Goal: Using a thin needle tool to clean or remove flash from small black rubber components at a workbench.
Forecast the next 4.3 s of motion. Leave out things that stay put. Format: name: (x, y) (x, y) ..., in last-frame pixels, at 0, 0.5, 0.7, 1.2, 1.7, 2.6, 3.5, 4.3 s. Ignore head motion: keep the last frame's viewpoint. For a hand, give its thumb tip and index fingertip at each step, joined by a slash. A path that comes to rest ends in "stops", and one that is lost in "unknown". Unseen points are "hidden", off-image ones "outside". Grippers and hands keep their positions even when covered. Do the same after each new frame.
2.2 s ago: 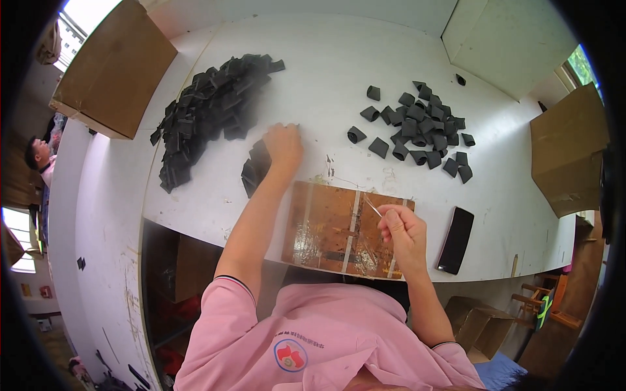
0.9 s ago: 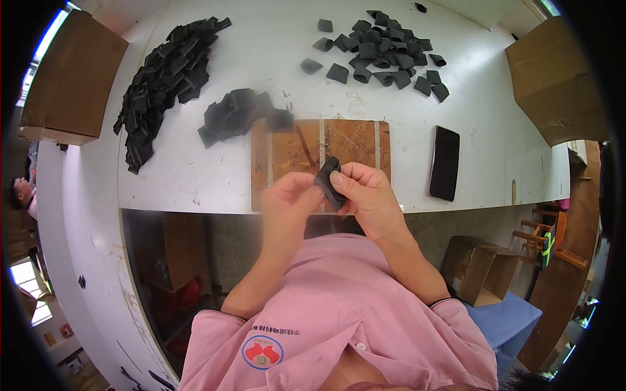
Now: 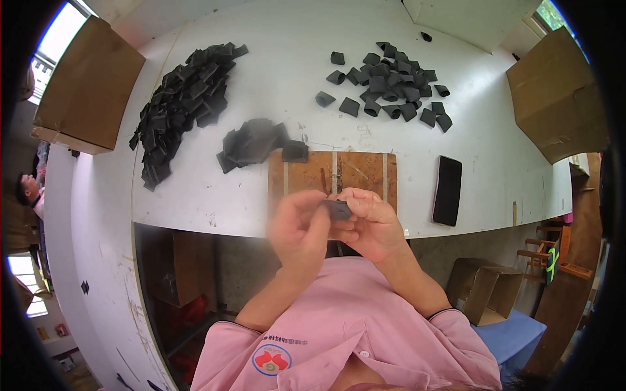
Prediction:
brown wooden stick: (324, 182) (323, 205) (323, 216) (323, 214) (323, 215) (325, 185) (329, 186) hidden
small black rubber sleeve: (336, 209) (321, 188) (321, 179) (298, 173) (308, 177) hidden hidden hidden
small black rubber sleeve: (295, 152) (295, 152) (295, 152) (295, 152) (295, 152) (335, 208) (334, 196) (317, 181)
left hand: (326, 206)/(319, 193) (303, 191)/(309, 168) (317, 179)/(312, 153) (267, 173)/(277, 171) (308, 177)/(309, 175) (322, 227)/(323, 213) (333, 204)/(330, 200) (286, 183)/(295, 159)
right hand: (349, 198)/(344, 204) (326, 170)/(330, 184) (329, 181)/(341, 158) (322, 186)/(328, 170) (326, 181)/(333, 173) (342, 197)/(333, 200) (342, 201)/(345, 197) (329, 162)/(330, 180)

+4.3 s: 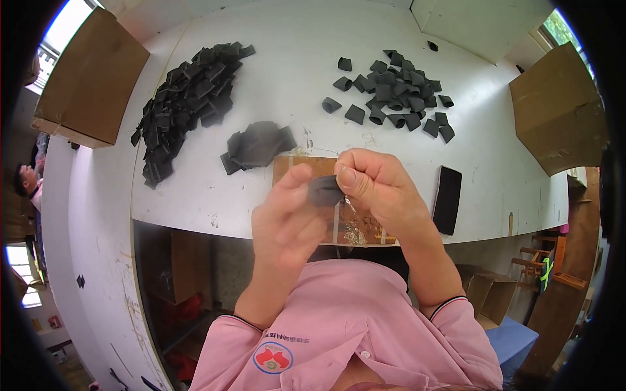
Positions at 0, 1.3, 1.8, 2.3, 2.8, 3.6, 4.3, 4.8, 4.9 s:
small black rubber sleeve: (326, 191) (325, 186) (324, 189) (320, 187) (314, 192) (327, 195) (451, 48) (426, 46) (426, 46)
small black rubber sleeve: hidden hidden hidden hidden hidden hidden hidden (284, 138) (295, 153)
left hand: (294, 191)/(304, 168) (311, 189)/(316, 180) (312, 191)/(314, 182) (306, 188)/(306, 179) (307, 191)/(307, 182) (320, 187)/(322, 184) (300, 133)/(287, 126) (279, 144)/(281, 147) (283, 159)/(286, 162)
right hand: (339, 174)/(338, 191) (334, 200)/(335, 183) (335, 196)/(340, 186) (331, 200)/(338, 181) (330, 200)/(337, 188) (334, 201)/(338, 188) (401, 122)/(381, 122) (351, 221)/(347, 219) (345, 224)/(343, 222)

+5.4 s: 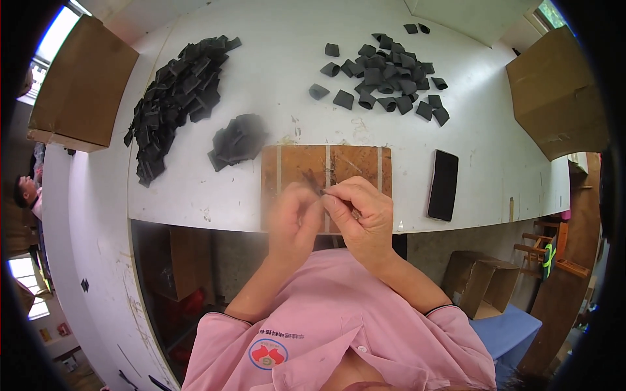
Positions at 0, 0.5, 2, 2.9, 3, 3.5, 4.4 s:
thin metal needle tool: (338, 185) (336, 184) (343, 200) hidden hidden hidden (337, 190)
brown wooden stick: (309, 179) (314, 177) (318, 213) (316, 213) stops
small black rubber sleeve: (319, 191) (320, 190) (309, 185) (305, 181) (286, 174) (304, 175) (340, 124)
left hand: (316, 203)/(315, 205) (317, 193)/(311, 188) (285, 175)/(289, 161) (283, 178)/(285, 168) (259, 177)/(267, 169) (300, 178)/(302, 160) (297, 180)/(288, 168)
right hand: (324, 204)/(330, 191) (332, 200)/(333, 191) (315, 160)/(323, 183) (304, 191)/(319, 166) (309, 190)/(319, 170) (327, 186)/(331, 176) (361, 119)/(353, 118)

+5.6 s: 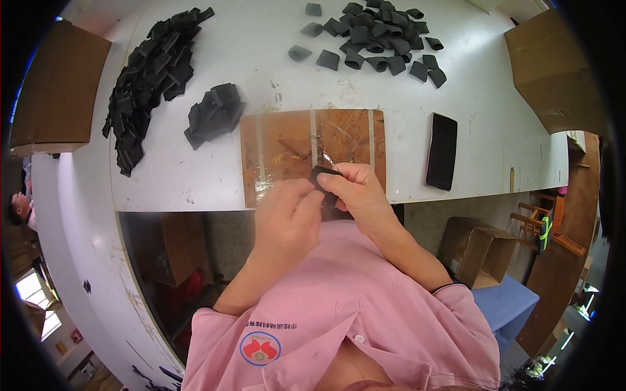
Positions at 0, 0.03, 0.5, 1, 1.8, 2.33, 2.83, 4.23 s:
thin metal needle tool: (328, 159) (327, 159) (325, 157) (327, 161) (327, 161) (323, 158) (313, 171) (319, 162)
brown wooden stick: (291, 150) (291, 149) (289, 150) (294, 150) (294, 150) hidden hidden (292, 191)
small black rubber sleeve: (325, 182) (324, 182) (319, 178) (343, 208) (316, 179) (314, 190) (258, 197) (292, 150)
left hand: (313, 208)/(317, 196) (312, 206)/(317, 196) (309, 206)/(310, 197) (314, 210)/(317, 200) (321, 196)/(318, 195) (311, 197)/(305, 177) (234, 169)/(245, 141) (274, 150)/(267, 122)
right hand: (322, 176)/(328, 190) (321, 176)/(328, 191) (326, 175)/(327, 187) (344, 181)/(334, 187) (324, 197)/(330, 185) (325, 182)/(326, 174) (310, 111)/(316, 138) (296, 128)/(304, 144)

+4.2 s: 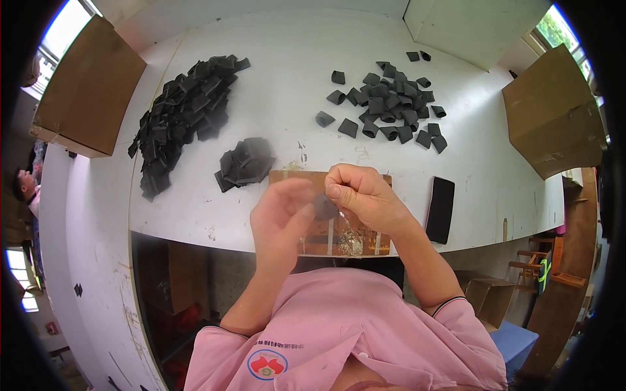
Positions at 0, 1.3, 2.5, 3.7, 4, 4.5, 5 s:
small black rubber sleeve: hidden hidden hidden (289, 184) (330, 232) (354, 242) (354, 243)
left hand: (308, 205)/(304, 182) (327, 208)/(325, 195) (316, 202)/(320, 194) (276, 200)/(281, 188) (319, 243)/(322, 231) (339, 230)/(326, 203) (334, 237)/(328, 225)
right hand: (328, 190)/(332, 202) (328, 212)/(339, 205) (330, 214)/(336, 205) (348, 224)/(338, 230) (335, 230)/(327, 229) (357, 230)/(348, 204) (357, 232)/(346, 205)

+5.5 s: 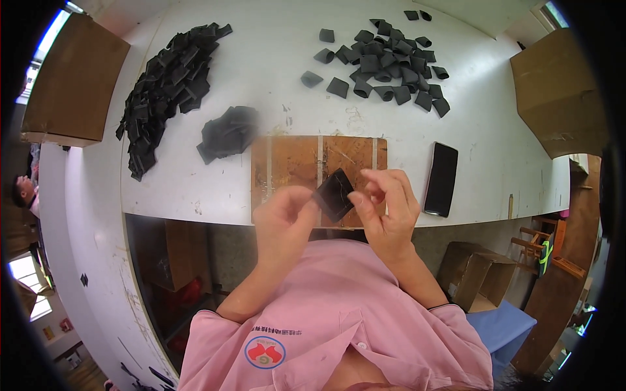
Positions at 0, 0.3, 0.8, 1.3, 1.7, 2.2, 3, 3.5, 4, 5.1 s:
thin metal needle tool: (332, 182) (334, 183) hidden hidden hidden hidden hidden hidden hidden (332, 197)
brown wooden stick: hidden hidden hidden (288, 176) (301, 178) (338, 187) (292, 166) (290, 168) hidden hidden
small black rubber sleeve: (335, 195) (324, 179) (330, 188) (351, 206) (371, 225) (439, 229) (382, 208) (351, 197) (329, 215) (293, 183)
left hand: (314, 202)/(315, 199) (314, 201)/(314, 196) (303, 198)/(300, 187) (330, 205)/(333, 193) (357, 217)/(360, 210) (392, 214)/(386, 210) (349, 192)/(349, 187) (342, 199)/(342, 185) (318, 215)/(318, 210) (268, 175)/(278, 165)
right hand: (349, 196)/(361, 175) (329, 205)/(333, 193) (470, 330)/(446, 326) (522, 389)/(506, 378) (542, 362)/(537, 351) (470, 285)/(483, 274) (366, 213)/(373, 211) (357, 198)/(355, 200) (332, 203)/(336, 217) (296, 159)/(313, 179)

